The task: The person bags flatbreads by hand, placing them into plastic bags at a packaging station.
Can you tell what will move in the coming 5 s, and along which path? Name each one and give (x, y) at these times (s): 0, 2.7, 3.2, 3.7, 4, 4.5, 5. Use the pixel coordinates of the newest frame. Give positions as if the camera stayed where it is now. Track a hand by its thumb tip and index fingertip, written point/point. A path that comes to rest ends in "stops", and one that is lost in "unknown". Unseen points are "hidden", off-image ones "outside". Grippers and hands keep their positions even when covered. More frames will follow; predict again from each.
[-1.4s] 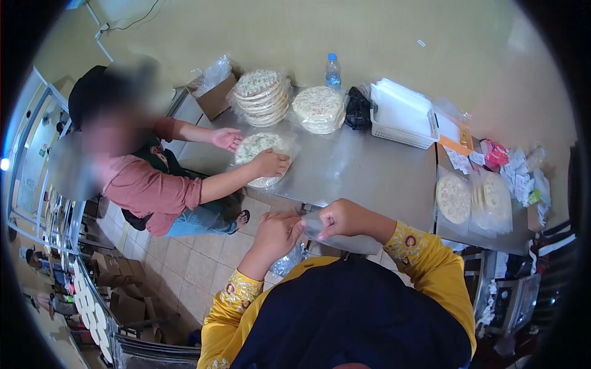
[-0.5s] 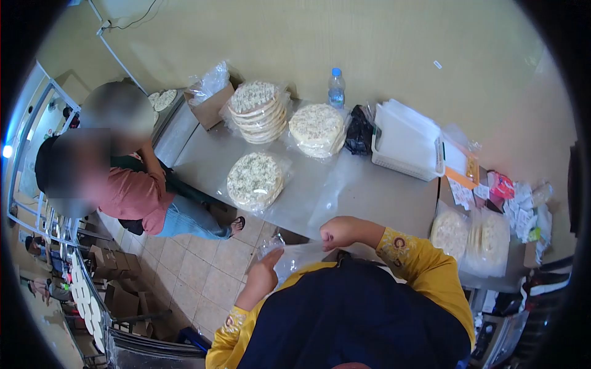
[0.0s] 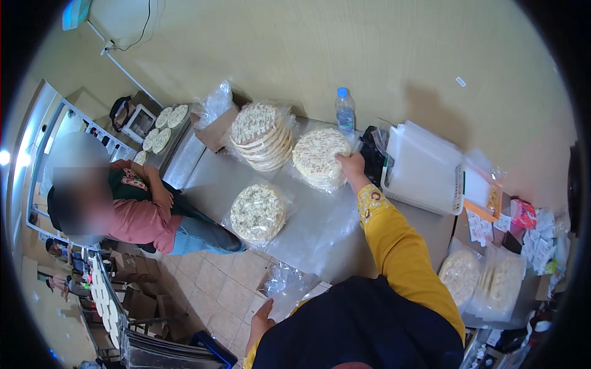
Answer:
clear plastic bag: (291, 297) (380, 280) (378, 260) (369, 263) (358, 266) (407, 275) (461, 282)
wrapped round flatbread: (321, 153) hidden hidden (387, 272) (366, 277) (405, 274) (462, 279)
left hand: (270, 322)/(270, 301) (363, 286)/(368, 279) (368, 285)/(365, 282) (368, 301)/(363, 299) (359, 311)/(356, 308) (361, 332)/(362, 327) (394, 298)/(400, 292)

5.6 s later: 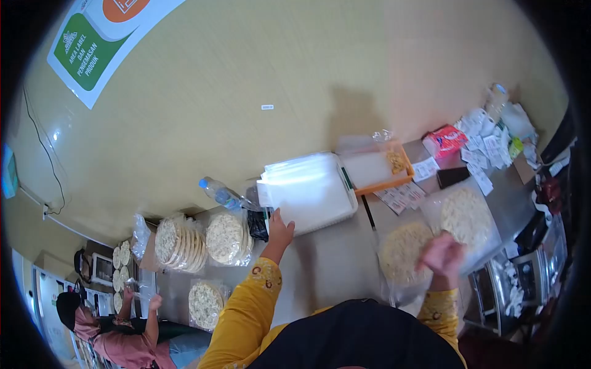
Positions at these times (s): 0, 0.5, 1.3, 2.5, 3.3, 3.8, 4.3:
clear plastic bag: (305, 191) (303, 192) (307, 291) (260, 368) (249, 358) (264, 352) (241, 359)
left hand: (291, 223)/(278, 211) (280, 214)/(276, 217) (265, 310)/(269, 311) outside (245, 366)/(244, 353) outside/(255, 362) outside
right hand: (451, 250)/(429, 242) (328, 259)/(323, 259) (350, 265)/(330, 273) outside (251, 360)/(261, 358) (231, 239)/(236, 237) (224, 236)/(228, 227)

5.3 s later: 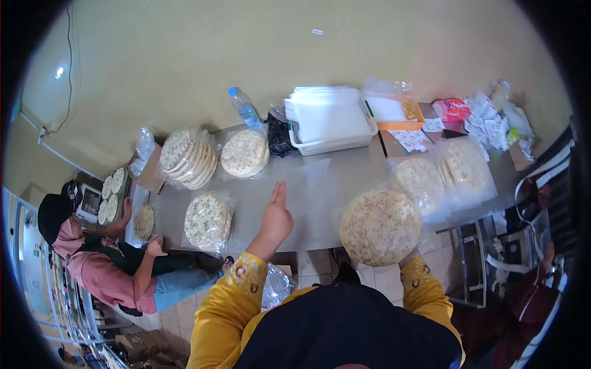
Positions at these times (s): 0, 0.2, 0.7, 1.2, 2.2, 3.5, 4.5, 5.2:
clear plastic bag: (300, 192) (311, 195) (309, 203) (315, 195) (307, 217) (414, 186) (418, 181) (418, 181)
wrapped round flatbread: (380, 228) (372, 251) (348, 237) (346, 213) (320, 217) (414, 181) (418, 178) (418, 178)
left hand: (281, 210)/(281, 182) (302, 213)/(306, 184) (306, 233)/(324, 215) (315, 223)/(311, 223) (331, 246)/(328, 246) (328, 244)/(329, 240) (295, 276)/(296, 273) (284, 251)/(284, 249)
right hand: (400, 205)/(377, 204) (398, 225)/(375, 224) (369, 222)/(347, 220) (363, 199)/(342, 198) (336, 217)/(327, 212) (432, 201)/(432, 206) (409, 211)/(409, 211) (336, 137)/(342, 116)

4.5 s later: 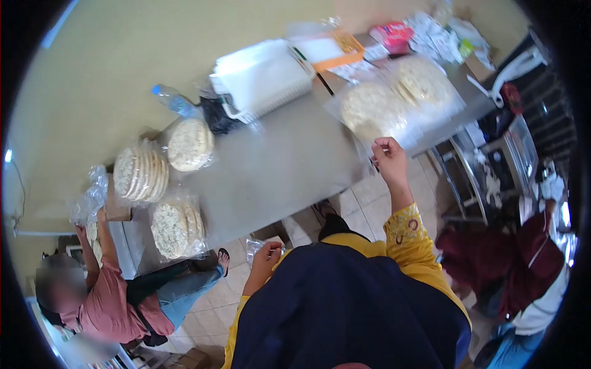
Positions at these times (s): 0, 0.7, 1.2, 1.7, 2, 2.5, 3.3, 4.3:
clear plastic bag: (263, 77) (263, 77) (258, 73) (233, 177) (240, 254) (234, 292) (234, 293) (227, 256)
left hand: (280, 249)/(280, 246) (259, 228)/(259, 225) (258, 229)/(257, 226) (230, 249)/(197, 243) (247, 284)/(205, 269) (215, 306)/(216, 305) (218, 311)/(210, 304) (216, 290)/(209, 267)
right hand: (374, 144)/(374, 144) (274, 93)/(273, 70) (285, 74)/(286, 66) (232, 178)/(237, 174) (243, 263)/(249, 263) (218, 284)/(224, 291) (241, 301)/(240, 291) (231, 225)/(228, 217)

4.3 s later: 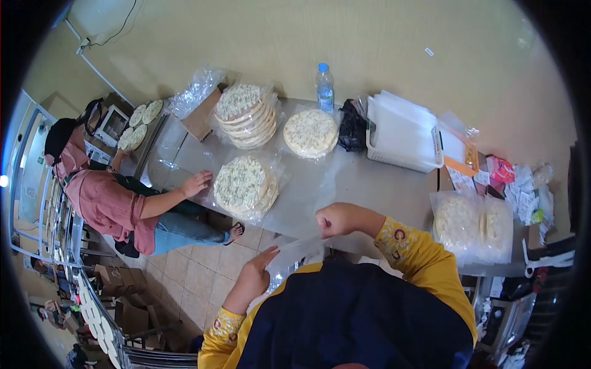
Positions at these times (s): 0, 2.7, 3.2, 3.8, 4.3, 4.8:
clear plastic bag: (297, 253) (382, 230) (388, 220) (377, 206) (374, 211) (455, 216)
wrapped round flatbread: (310, 131) hidden hidden (397, 218) (376, 212) (455, 213)
left hand: (264, 272)/(278, 251) (364, 243)/(386, 233) (368, 237)/(366, 235) (380, 238)/(375, 237) (392, 250)/(391, 248) (416, 244)/(417, 236)

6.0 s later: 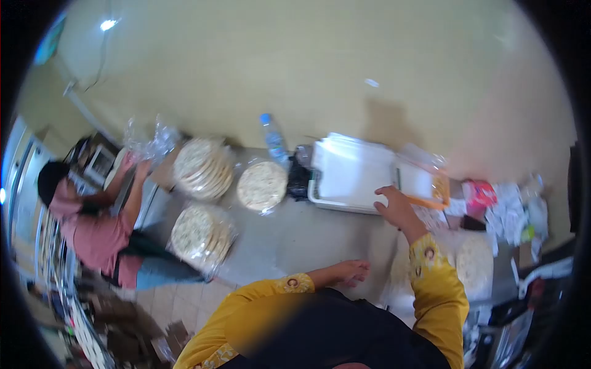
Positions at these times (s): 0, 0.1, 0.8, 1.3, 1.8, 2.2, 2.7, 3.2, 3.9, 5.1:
clear plastic bag: (356, 172) (356, 172) (353, 166) (237, 330) (209, 340) (204, 355) (211, 356) (219, 347) (225, 314) (198, 307)
left hand: (368, 271)/(369, 266) (343, 270)/(347, 267) (260, 318)/(261, 312) (242, 341)/(236, 324) (194, 345)/(196, 346) (186, 366)/(186, 364) (195, 362)/(194, 357) (199, 359)/(201, 352) (207, 336)/(209, 319) (175, 328)/(172, 305)
right hand: (377, 206)/(379, 193) (370, 195)/(374, 179) (373, 176)/(381, 178) (245, 333)/(252, 335) (214, 343)/(216, 339) (210, 352)/(210, 350) (197, 358)/(211, 357) (214, 347)/(220, 343) (241, 272)/(247, 266) (266, 192)/(266, 185)

